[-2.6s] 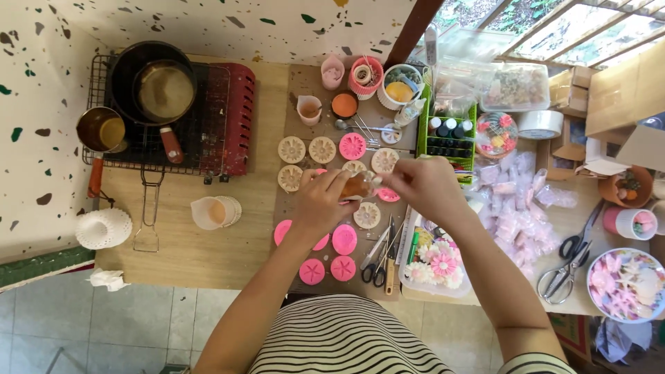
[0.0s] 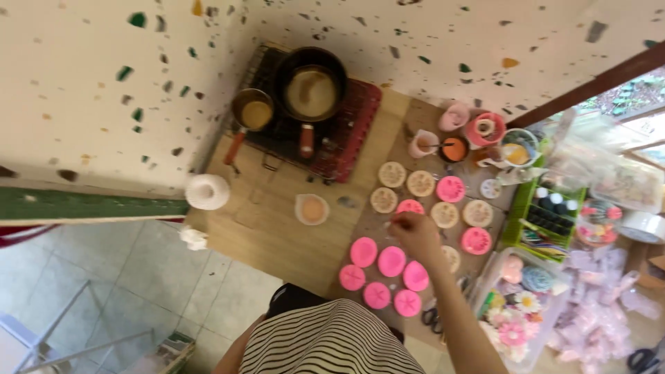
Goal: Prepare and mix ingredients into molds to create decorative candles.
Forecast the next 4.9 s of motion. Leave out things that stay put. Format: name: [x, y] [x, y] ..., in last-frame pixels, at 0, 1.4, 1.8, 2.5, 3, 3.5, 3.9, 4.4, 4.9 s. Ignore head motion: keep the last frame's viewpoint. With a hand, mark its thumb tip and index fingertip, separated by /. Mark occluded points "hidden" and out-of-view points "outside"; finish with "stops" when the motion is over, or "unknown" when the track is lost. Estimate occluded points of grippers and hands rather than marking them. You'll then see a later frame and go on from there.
large black saucepan: [310, 85] [326, 90] [349, 123] [352, 192] [348, 196] [346, 194] [341, 194] [334, 195] [335, 195]
metal spoon: [359, 207] [296, 212] stops
right hand: [395, 228]/[395, 223] [314, 146]/[320, 151] [338, 186]/[341, 191] [345, 249]/[351, 250] stops

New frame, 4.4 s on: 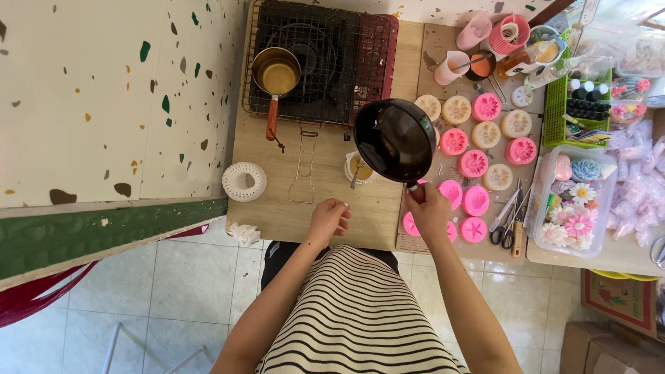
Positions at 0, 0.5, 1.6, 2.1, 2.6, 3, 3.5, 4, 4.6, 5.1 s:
large black saucepan: [395, 140] [395, 140] [408, 120] [365, 40] [346, 29] [340, 29] stops
metal spoon: [355, 173] [355, 173] [355, 173] [355, 173] [355, 173] [355, 173] [366, 163] [360, 165] stops
left hand: [345, 205]/[348, 209] [347, 207]/[350, 212] [330, 228]/[332, 233] [304, 262]/[298, 250] [306, 259]/[298, 249] [330, 242]/[327, 230] [354, 199]/[337, 164] [358, 189]/[349, 160] stops
right hand: [408, 193]/[418, 193] [409, 192]/[419, 192] [411, 184]/[415, 185] [375, 106]/[380, 110] [349, 91]/[357, 96] [380, 151]/[379, 144] [374, 165]/[375, 161] [362, 168]/[359, 163] [361, 163]/[363, 164] [358, 163]/[360, 164]

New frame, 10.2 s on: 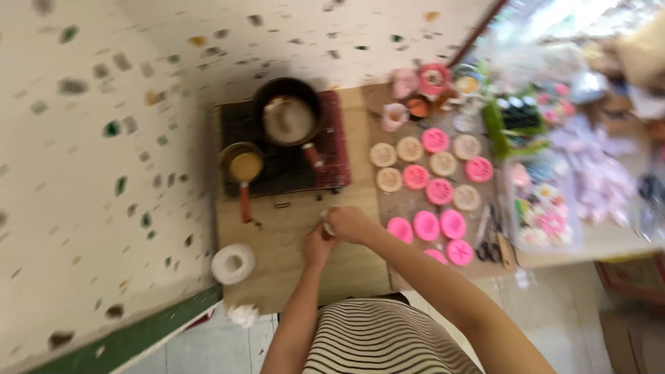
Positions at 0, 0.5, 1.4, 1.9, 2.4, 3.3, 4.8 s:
white plastic pouring cup: [327, 225] [340, 223] [355, 204] stops
small round white container: [463, 122] [463, 122] [463, 122] [463, 122] [476, 126] [587, 162] [563, 191]
left hand: [342, 237]/[328, 219] [341, 241]/[328, 226] [357, 334]/[360, 347] unknown
right hand: [332, 226]/[333, 222] [343, 218]/[346, 209] [490, 116]/[487, 116] [471, 124]/[469, 122] [475, 128]/[485, 125] [601, 169]/[599, 162] [542, 201]/[536, 195]

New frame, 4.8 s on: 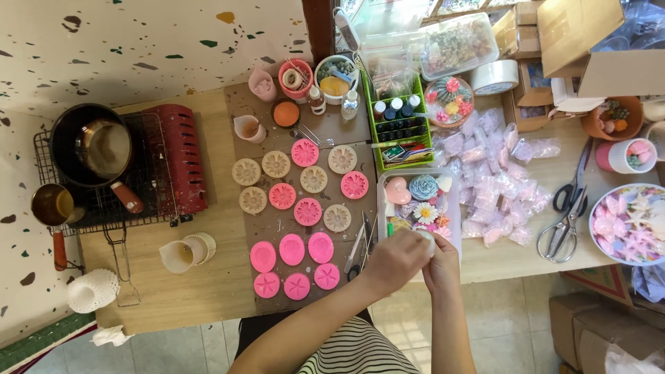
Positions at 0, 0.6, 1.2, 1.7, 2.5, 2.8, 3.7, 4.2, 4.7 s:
small round white container: [424, 243] [341, 128] [339, 134] [339, 134] [339, 134] hidden hidden hidden hidden
wooden-handled knife: [381, 270] [381, 270] [381, 270] [385, 261] [324, 339] [291, 324] [297, 326] [289, 324] [289, 320]
left hand: [425, 251]/[424, 244] [342, 129]/[339, 122] [351, 298]/[357, 294] [309, 287]/[313, 282] [258, 281]/[255, 276] [258, 286]/[255, 283] [276, 303]/[272, 296] stops
right hand: [425, 240]/[422, 231] [441, 275]/[439, 267] [360, 304]/[361, 298] [384, 288]/[387, 270] [326, 347]/[334, 335] [295, 342]/[300, 329] [301, 355]/[307, 336] [296, 349]/[297, 331] [299, 345]/[295, 325]

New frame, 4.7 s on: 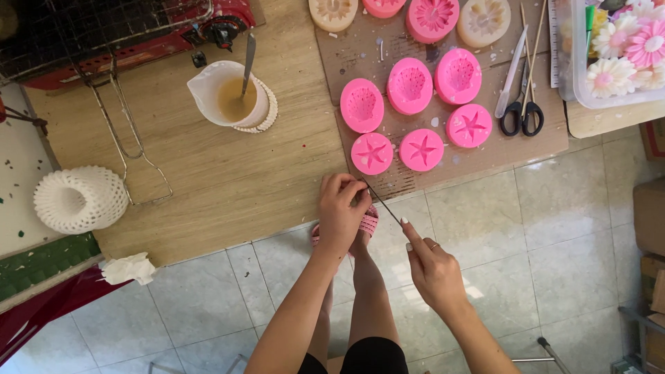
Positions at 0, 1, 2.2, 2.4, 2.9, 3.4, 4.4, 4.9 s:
wooden-handled knife: [393, 214] [396, 209] [396, 211] [397, 209] [419, 220] [460, 245] [474, 125] [462, 181]
left hand: [365, 194]/[363, 188] [368, 190]/[364, 185] [368, 189]/[366, 185] [367, 189]/[365, 185] [364, 191]/[365, 181] [398, 220]/[401, 203] outside outside
right hand: [410, 249]/[404, 221] [418, 243]/[410, 215] [418, 245]/[408, 215] [427, 244]/[413, 218] [453, 249]/[435, 231] [516, 275]/[486, 260] [506, 197]/[505, 161] [466, 224]/[478, 210]

